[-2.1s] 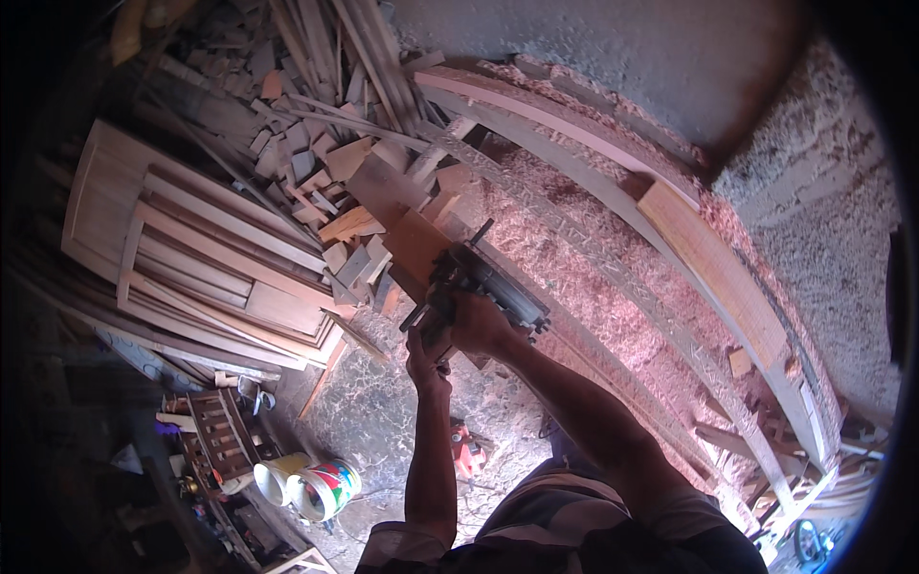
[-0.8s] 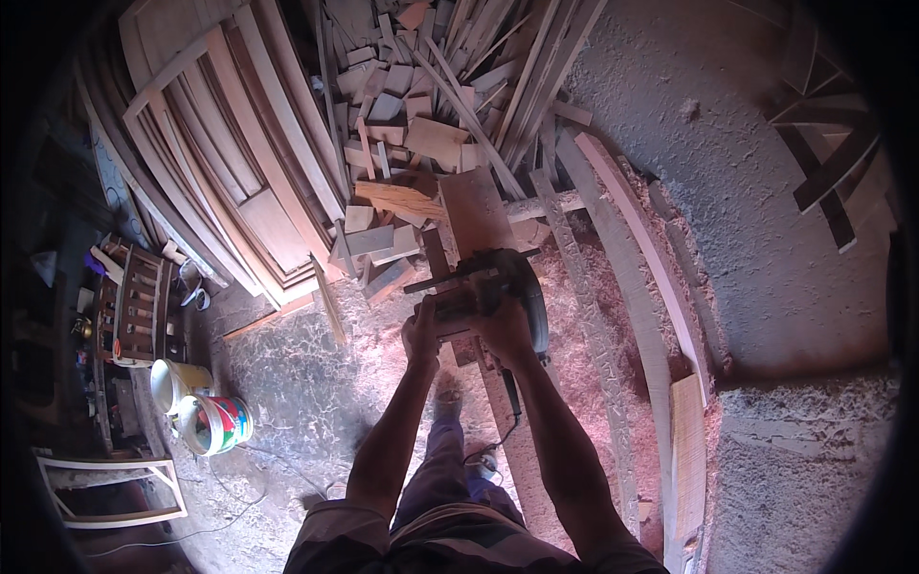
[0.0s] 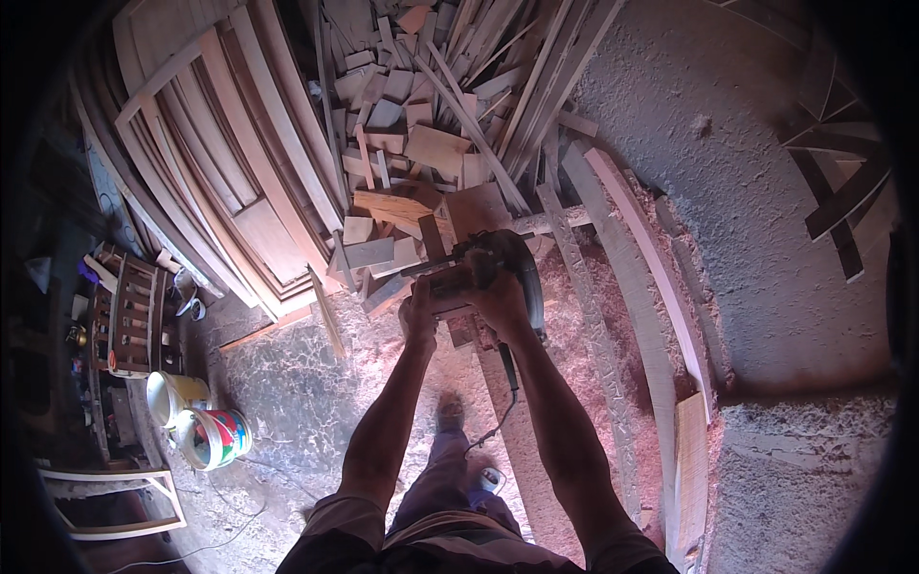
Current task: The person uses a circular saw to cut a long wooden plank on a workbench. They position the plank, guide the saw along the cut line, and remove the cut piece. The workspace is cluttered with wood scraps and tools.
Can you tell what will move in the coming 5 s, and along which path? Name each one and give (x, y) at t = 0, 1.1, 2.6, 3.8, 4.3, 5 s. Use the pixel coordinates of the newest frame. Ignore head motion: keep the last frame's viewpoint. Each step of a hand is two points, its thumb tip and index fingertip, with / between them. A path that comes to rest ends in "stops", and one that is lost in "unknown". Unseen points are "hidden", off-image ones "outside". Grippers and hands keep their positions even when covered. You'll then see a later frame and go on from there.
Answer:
circular saw: (491, 276) (359, 467) (304, 374) (329, 383) stops
long wooden plank: (517, 430) (517, 430) (517, 430) (517, 430) (517, 430) (499, 451)
left hand: (418, 275)/(431, 295) (350, 477)/(367, 466) (371, 456)/(364, 455) (365, 466)/(359, 459) (465, 458)/(459, 442) (520, 454)/(530, 453)
right hand: (465, 293)/(474, 272) (382, 473)/(387, 442) (345, 404)/(345, 401) (361, 450)/(363, 446) (501, 513)/(510, 500) (563, 552)/(572, 555)

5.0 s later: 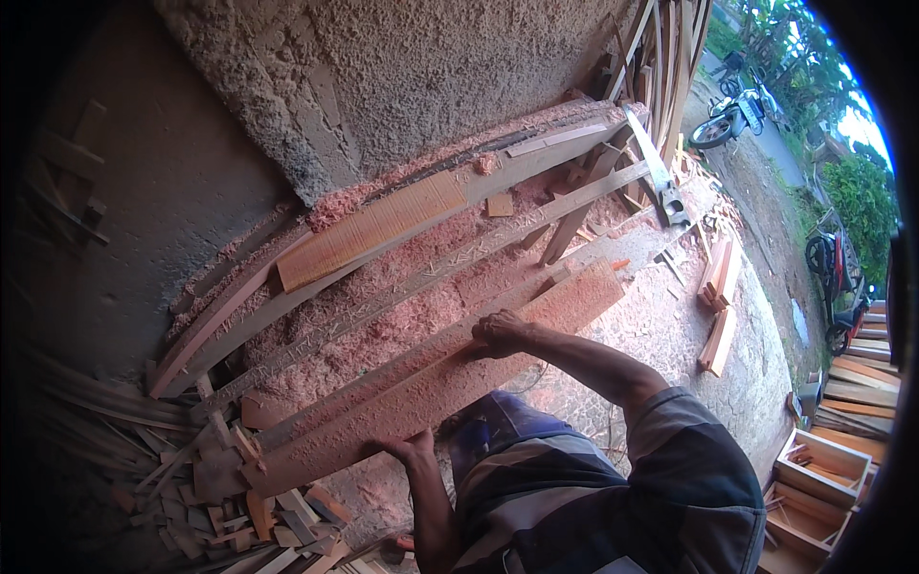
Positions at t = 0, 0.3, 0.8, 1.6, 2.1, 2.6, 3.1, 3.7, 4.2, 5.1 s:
long wooden plank: (438, 390) (467, 413) (482, 421) (304, 464) (439, 289) (453, 386) (394, 401) (379, 402) (366, 418) (453, 378)
short wooden wedge: (247, 445) (247, 445) (247, 445) (247, 445) (247, 445) (247, 445) (247, 445) (285, 443) (408, 489) (408, 489)
small wooden block: hidden (562, 295) (562, 295) (615, 268) (618, 264) (622, 259) stops
left hand: (362, 438)/(380, 411) (364, 462)/(380, 429) (379, 487)/(382, 450) (350, 502)/(331, 468) (417, 323)/(423, 338) (510, 326)/(489, 332) (328, 435)/(317, 434) (278, 483)/(288, 481) (359, 454)/(366, 466) (319, 432)/(313, 439)
right hand: (471, 361)/(482, 340) (496, 410)/(501, 380) (536, 399)/(529, 374) (615, 263)/(610, 245) (584, 240)/(584, 219) (607, 308)/(577, 297) (603, 334)/(578, 316) (592, 335)/(565, 315) (557, 342)/(531, 323) (594, 287)/(593, 267)

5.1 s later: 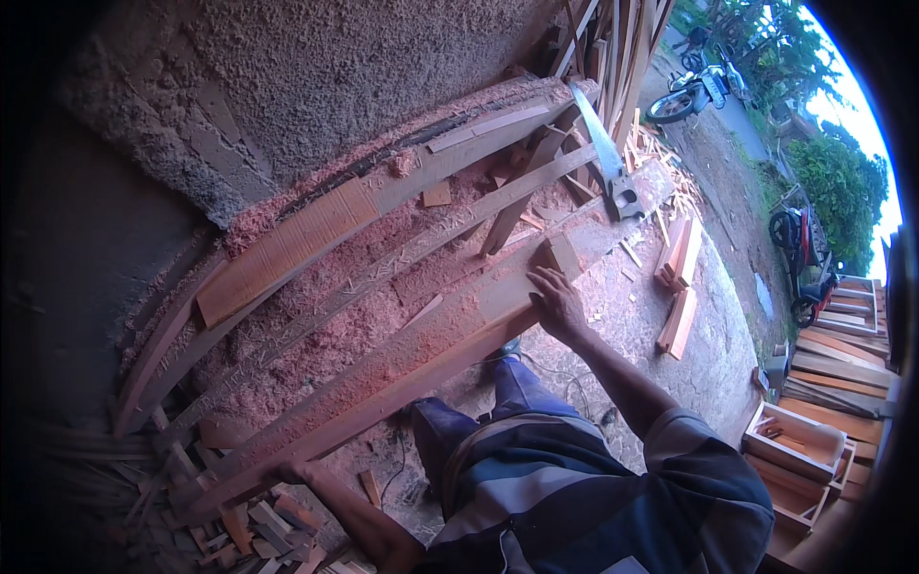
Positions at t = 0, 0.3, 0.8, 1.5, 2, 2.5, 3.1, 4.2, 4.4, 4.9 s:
long wooden plank: (388, 395) (384, 400) (376, 393) (429, 504) (413, 547) (410, 418) (437, 396) stops
red electric planer: (459, 488) (459, 488) (459, 488) (459, 488) (459, 488) (459, 488) (459, 488) (458, 479) (465, 492) (500, 489)
small wooden block: (560, 255) (552, 258) (596, 230) stops
left hand: (267, 457)/(263, 463) (335, 429)/(321, 439) (437, 368)/(422, 375) (551, 492)/(483, 451) (563, 551)/(491, 525) (503, 344)/(483, 351) (543, 389)/(531, 391) (558, 447)/(553, 454) (556, 445)/(551, 453) (572, 444)/(571, 440)
right hand: (528, 299)/(527, 276) (553, 264)/(555, 234) (557, 297)/(530, 266) (636, 462)/(573, 445) (654, 526)/(599, 538) (537, 314)/(509, 302) (541, 293)/(515, 271) (468, 481)/(453, 470) (465, 489)/(452, 488) (534, 481)/(505, 473)

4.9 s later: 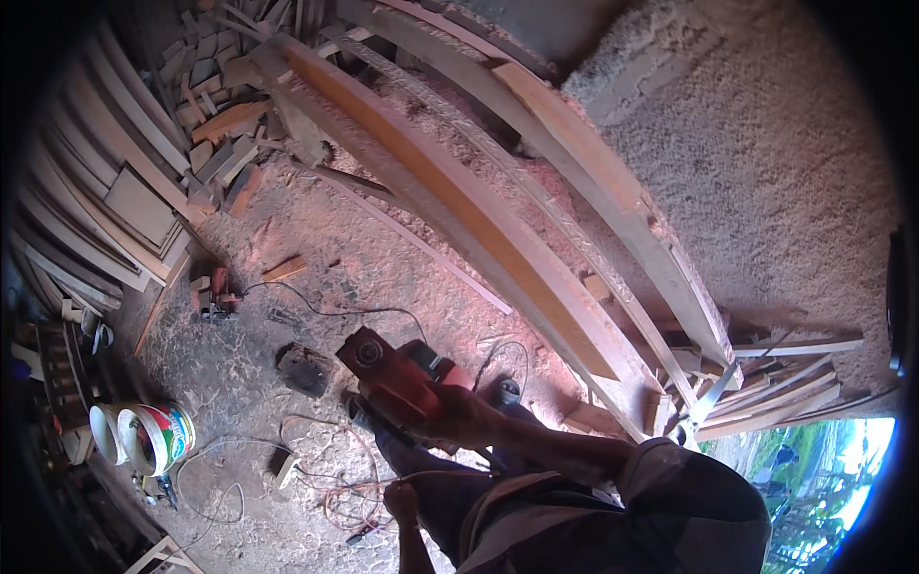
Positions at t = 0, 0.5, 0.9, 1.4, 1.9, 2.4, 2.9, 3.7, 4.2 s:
red electric planer: (399, 382) (717, 380) (685, 385) (684, 380) (679, 381) (654, 353) (641, 297) (487, 149) (408, 94)
left hand: (405, 483)/(406, 481) (527, 358)/(489, 352) (617, 369)/(547, 366) (611, 355)/(537, 358) (613, 355)/(537, 356) (578, 317)/(509, 318) (595, 396)/(580, 403) (527, 261)/(490, 240) (475, 206)/(443, 190)
right hand: (415, 426)/(409, 389) (667, 419)/(662, 390) (670, 412)/(647, 398) (669, 405)/(647, 391) (662, 407)/(645, 390) (640, 370)/(623, 359) (604, 282)/(576, 288) (454, 128)/(442, 146) (378, 86)/(378, 100)

